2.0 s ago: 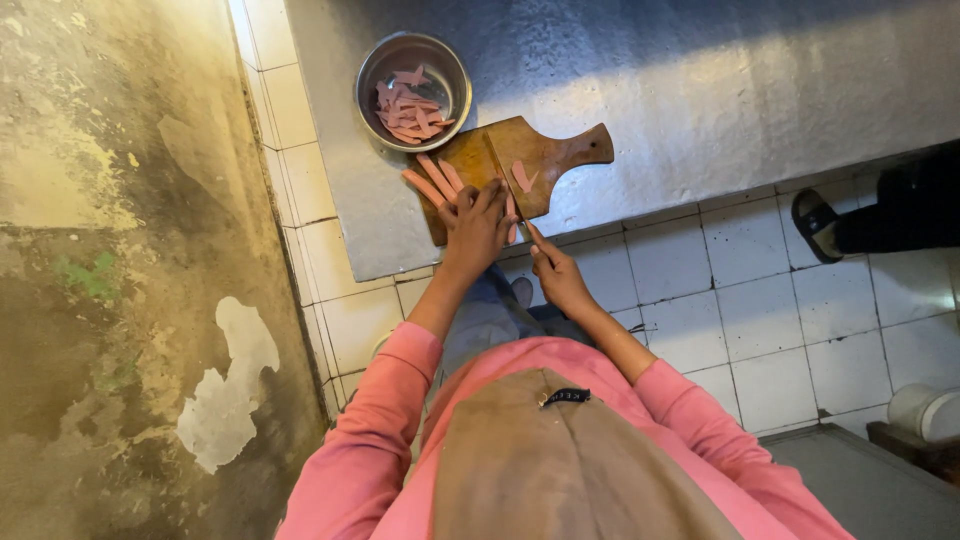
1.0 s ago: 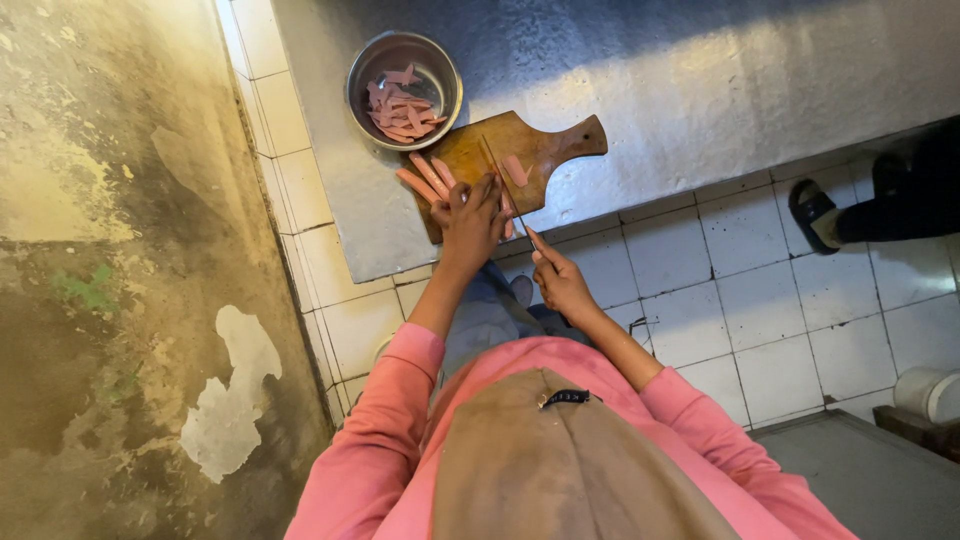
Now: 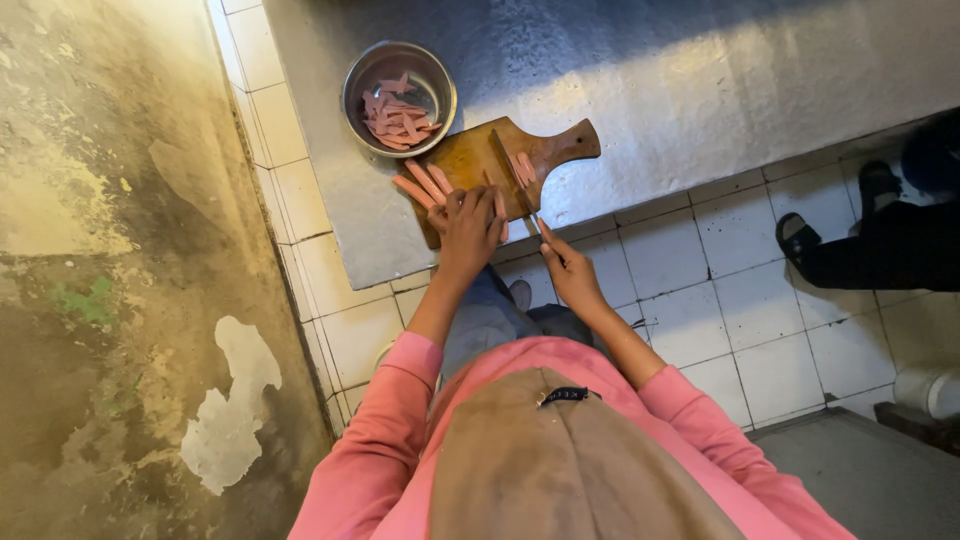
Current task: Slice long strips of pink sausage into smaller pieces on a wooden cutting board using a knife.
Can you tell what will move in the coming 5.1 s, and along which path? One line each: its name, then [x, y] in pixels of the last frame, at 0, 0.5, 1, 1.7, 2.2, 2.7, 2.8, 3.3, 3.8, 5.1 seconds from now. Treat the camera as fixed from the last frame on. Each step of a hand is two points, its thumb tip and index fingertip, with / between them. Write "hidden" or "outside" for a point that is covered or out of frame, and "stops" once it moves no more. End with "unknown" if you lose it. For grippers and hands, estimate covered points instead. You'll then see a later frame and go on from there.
kitchen knife with black handle: [528, 207] [519, 224] [523, 221] [529, 212] [517, 227] [518, 222] [517, 217] [513, 199] [516, 227] [519, 230]
left hand: [505, 219]/[495, 188] [499, 216]/[495, 196] [501, 218]/[498, 201] [509, 243]/[496, 206] [501, 235]/[490, 202] stops
right hand: [543, 250]/[541, 220] [546, 267]/[539, 239] [551, 262]/[541, 231] [547, 256]/[542, 229] [545, 274]/[536, 243] [548, 267]/[536, 234] [548, 259]/[535, 227] [537, 242]/[528, 211] [547, 275]/[538, 242] [542, 274]/[535, 242]

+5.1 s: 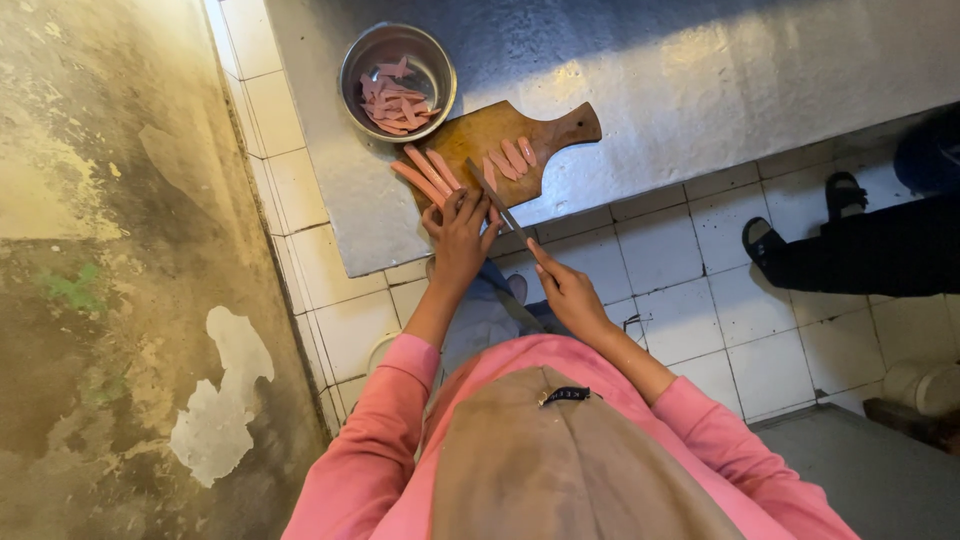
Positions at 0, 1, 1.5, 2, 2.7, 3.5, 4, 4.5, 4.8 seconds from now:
kitchen knife with black handle: [514, 225] [509, 215] [508, 218] [504, 214] [511, 210] [512, 212] [499, 219] [496, 211] [506, 206]
long pink sausage strip: [494, 208] [492, 204] [492, 205] [492, 201] [493, 198] [482, 190] stops
left hand: [498, 223]/[485, 196] [501, 223]/[485, 194] [499, 221]/[483, 190] [498, 220]/[483, 196] [499, 213]/[484, 188] [486, 206]/[480, 194] stops
right hand: [538, 269]/[531, 237] [528, 253]/[523, 223] [530, 262]/[524, 234] [525, 259]/[519, 228] [528, 249]/[526, 221] [531, 251]/[523, 227] [519, 260]/[510, 232] [513, 253]/[508, 224] [526, 246]/[518, 214]

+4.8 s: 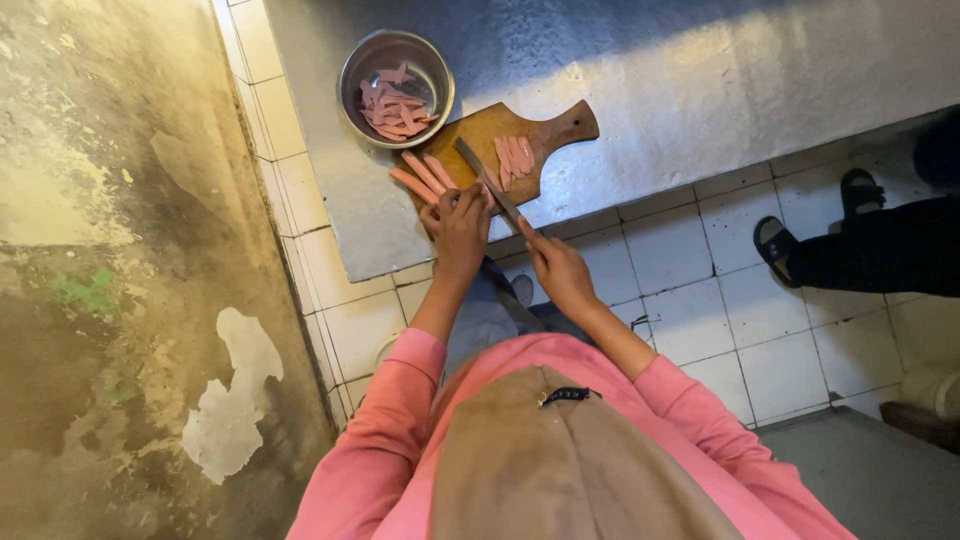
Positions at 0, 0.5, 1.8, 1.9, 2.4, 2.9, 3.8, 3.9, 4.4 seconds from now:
right hand: [528, 246]/[520, 214] [518, 254]/[510, 229] [525, 248]/[520, 222] [523, 253]/[516, 229] [521, 255]/[514, 232] [520, 256]/[512, 232] [524, 247]/[520, 219] [520, 251]/[515, 224] [515, 254]/[508, 229]

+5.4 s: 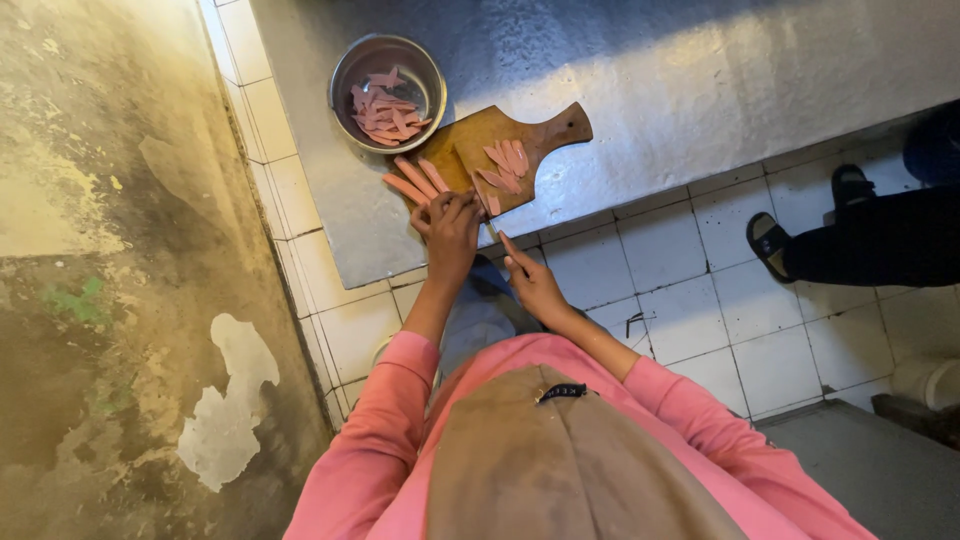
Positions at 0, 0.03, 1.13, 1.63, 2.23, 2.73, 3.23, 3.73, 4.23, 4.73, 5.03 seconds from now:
kitchen knife with black handle: [489, 225] [488, 224] [505, 219] [499, 216] [497, 214] [556, 186] [565, 183] [570, 184] [550, 203] [521, 230] [526, 213]
large handful of pink sausage slices: [507, 159] [507, 159] [507, 159] [507, 159] [507, 159] [505, 153] [507, 152] [436, 114] [370, 101] stops
small handful of pink sausage slices: hidden hidden hidden hidden hidden hidden hidden [506, 166] [506, 166] [493, 156] [485, 162]
left hand: [480, 214]/[476, 202] [480, 214]/[476, 202] [487, 209]/[483, 201] [485, 213]/[485, 202] [477, 207]/[473, 193] [535, 172]/[511, 124] [524, 164]/[521, 145] [460, 126]/[455, 113] [512, 170]/[495, 104] [502, 187]/[504, 148] [490, 173]/[497, 155]
right hand: [505, 262]/[500, 234] [505, 262]/[501, 233] [523, 251]/[512, 264] [511, 250]/[505, 266] [511, 249]/[519, 250] [555, 226]/[547, 237] [564, 223]/[554, 235] [566, 226]/[557, 234] [556, 233]/[548, 244] [531, 256]/[528, 272] [535, 245]/[529, 262]

